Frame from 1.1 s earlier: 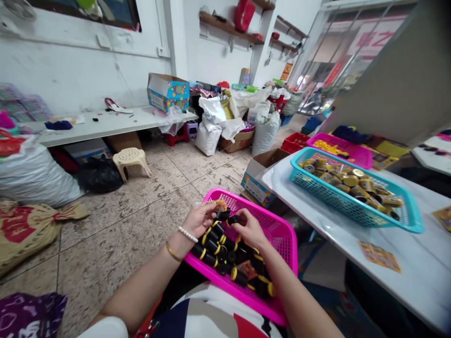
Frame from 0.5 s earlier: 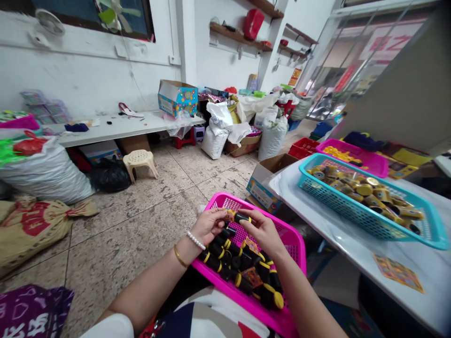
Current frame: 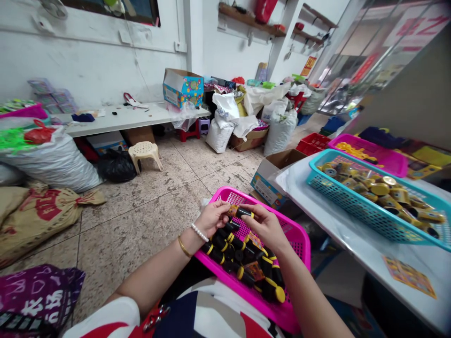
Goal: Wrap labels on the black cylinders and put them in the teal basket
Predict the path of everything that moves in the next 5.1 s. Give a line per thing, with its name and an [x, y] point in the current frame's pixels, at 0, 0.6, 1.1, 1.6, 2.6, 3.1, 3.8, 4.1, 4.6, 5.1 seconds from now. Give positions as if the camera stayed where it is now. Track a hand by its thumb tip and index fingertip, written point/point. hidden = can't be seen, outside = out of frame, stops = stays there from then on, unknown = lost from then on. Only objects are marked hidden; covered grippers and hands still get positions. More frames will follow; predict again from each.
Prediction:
black cylinder with yellow cap: [245, 213] [248, 215] [240, 221] [248, 223] [250, 234] [369, 191] hidden hidden hidden hidden
orange and yellow printed label: [233, 210] [239, 210] [236, 221] [247, 222] [249, 231] [368, 190] hidden hidden hidden hidden
orange and yellow printed label: hidden hidden hidden hidden hidden [254, 238] [253, 240] [252, 241] [249, 253] [250, 244]
left hand: [233, 205]/[231, 208] [235, 204]/[233, 202] [243, 214]/[243, 214] [248, 219]/[246, 220] [248, 217]/[249, 234] [242, 216]/[241, 220] [247, 224]/[242, 234] [253, 239]/[247, 238] [243, 241]/[246, 237] [248, 232]/[248, 234]
right hand: [243, 216]/[239, 207] [243, 218]/[244, 211] [246, 228]/[245, 216] [249, 229]/[251, 219] [254, 238]/[254, 234] [337, 201]/[331, 193] [257, 238]/[255, 240] [254, 253]/[246, 246] [265, 238]/[263, 233] [255, 235]/[254, 239]

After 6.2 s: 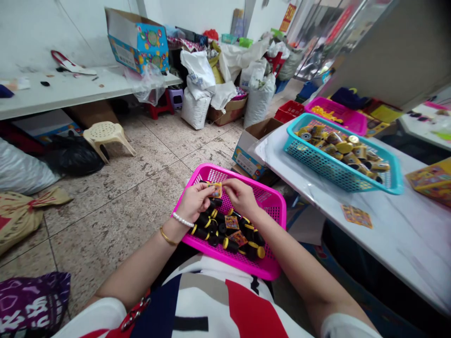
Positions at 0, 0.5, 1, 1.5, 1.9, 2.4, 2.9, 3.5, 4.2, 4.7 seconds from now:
black cylinder with yellow cap: hidden hidden [233, 194] [231, 195] [229, 198] [228, 203] [228, 205] [231, 212] [236, 211] [235, 214]
orange and yellow printed label: [216, 191] [216, 191] [220, 193] [221, 195] [222, 198] [227, 203] [227, 204] [231, 210] stops
left hand: [218, 188]/[216, 190] [215, 187]/[218, 187] [218, 191]/[220, 191] [220, 192]/[220, 193] [227, 196]/[225, 198] [234, 210]/[235, 201] [231, 203]/[228, 204] [233, 200]/[233, 213] [234, 201]/[235, 219] [238, 205]/[236, 217]
right hand: [226, 188]/[220, 188] [229, 197]/[226, 195] [233, 194]/[236, 190] [229, 198]/[237, 193] [232, 205]/[235, 194] [233, 212]/[233, 202] [233, 208]/[231, 200] [236, 215]/[235, 208] [240, 221]/[239, 215] [240, 220]/[240, 216]

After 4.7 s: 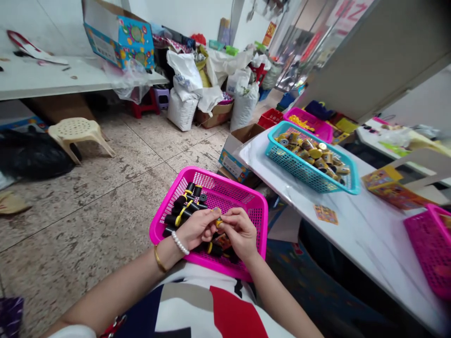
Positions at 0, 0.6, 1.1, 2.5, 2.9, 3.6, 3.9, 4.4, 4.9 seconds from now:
orange and yellow printed label: [214, 226] [214, 226] [214, 226] [224, 212] [222, 214] [217, 214] [213, 217] [216, 206] [214, 210]
left hand: [221, 209]/[219, 220] [217, 206]/[217, 211] [210, 199]/[208, 203] [215, 207]/[217, 212] [218, 209]/[218, 213] [221, 214]/[217, 217] [217, 212]/[216, 216] [216, 209]/[215, 209] [216, 210]/[216, 208]
right hand: [223, 224]/[223, 220] [316, 173]/[324, 162] [231, 221]/[226, 211] [231, 210]/[226, 220] [229, 211]/[228, 224] [228, 209]/[225, 221] [292, 200]/[289, 205] [297, 216]/[292, 215] [231, 233]/[235, 229]

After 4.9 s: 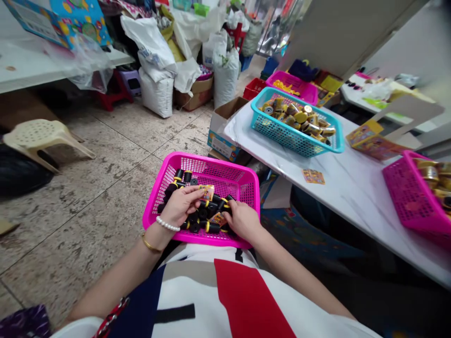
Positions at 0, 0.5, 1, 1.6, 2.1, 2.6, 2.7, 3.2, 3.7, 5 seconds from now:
black cylinder with yellow cap: hidden [226, 190] [223, 192] [223, 195] [230, 192] [225, 193] [225, 194] [226, 195] [211, 201] [213, 204]
orange and yellow printed label: [207, 192] [212, 194] [211, 194] [211, 194] [214, 197] [214, 196] [214, 196] [216, 195] [211, 201] [214, 203]
left hand: [207, 192]/[208, 190] [209, 193]/[209, 192] [208, 192]/[211, 193] [208, 191]/[211, 192] [211, 192]/[214, 196] [210, 193]/[212, 193] [210, 192]/[211, 194] [207, 189]/[207, 187] [217, 203]/[218, 197] [212, 192]/[213, 203]
right hand: [227, 211]/[231, 207] [230, 193]/[227, 183] [224, 195]/[227, 189] [226, 191]/[227, 190] [229, 193]/[234, 190] [229, 191]/[230, 190] [227, 192]/[230, 191] [223, 200]/[228, 191] [221, 209]/[221, 194] [217, 206]/[216, 197]

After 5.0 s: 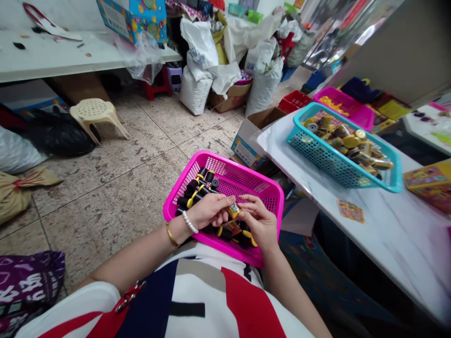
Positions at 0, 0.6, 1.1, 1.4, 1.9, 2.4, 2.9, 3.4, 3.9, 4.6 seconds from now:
orange and yellow printed label: hidden [231, 226] [231, 226] [231, 225] [232, 223] [239, 219] [249, 214] [257, 206] [248, 205] [240, 195]
left hand: [237, 198]/[233, 208] [238, 201]/[237, 202] [230, 190]/[227, 195] [236, 195]/[232, 199] [236, 201]/[232, 202] [239, 219]/[237, 216] [244, 212]/[239, 215] [244, 204]/[240, 211] [240, 206]/[241, 203] [238, 202]/[236, 195]
right hand: [238, 214]/[239, 204] [400, 136]/[421, 125] [244, 228]/[242, 226] [233, 223]/[232, 224] [242, 223]/[234, 218] [242, 220]/[239, 211] [255, 211]/[253, 196] [268, 197]/[251, 200] [259, 204]/[244, 212] [239, 201]/[240, 213]

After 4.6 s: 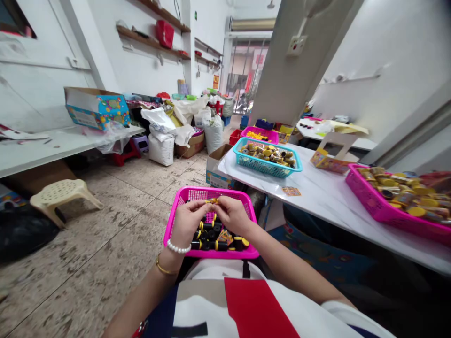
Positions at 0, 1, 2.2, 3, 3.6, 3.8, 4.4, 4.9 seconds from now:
black cylinder with yellow cap: hidden [220, 203] [221, 206] [220, 205] [212, 208] [209, 209] [213, 206] [211, 204]
orange and yellow printed label: [213, 202] [212, 207] [211, 208] [211, 208] [207, 210] [205, 208] [211, 206] [209, 204]
right hand: [214, 206]/[218, 215] [223, 205]/[222, 199] [220, 208]/[222, 202] [219, 207]/[222, 203] [215, 212]/[215, 204] [217, 213]/[214, 203] [218, 214]/[216, 205] [215, 207]/[214, 203]

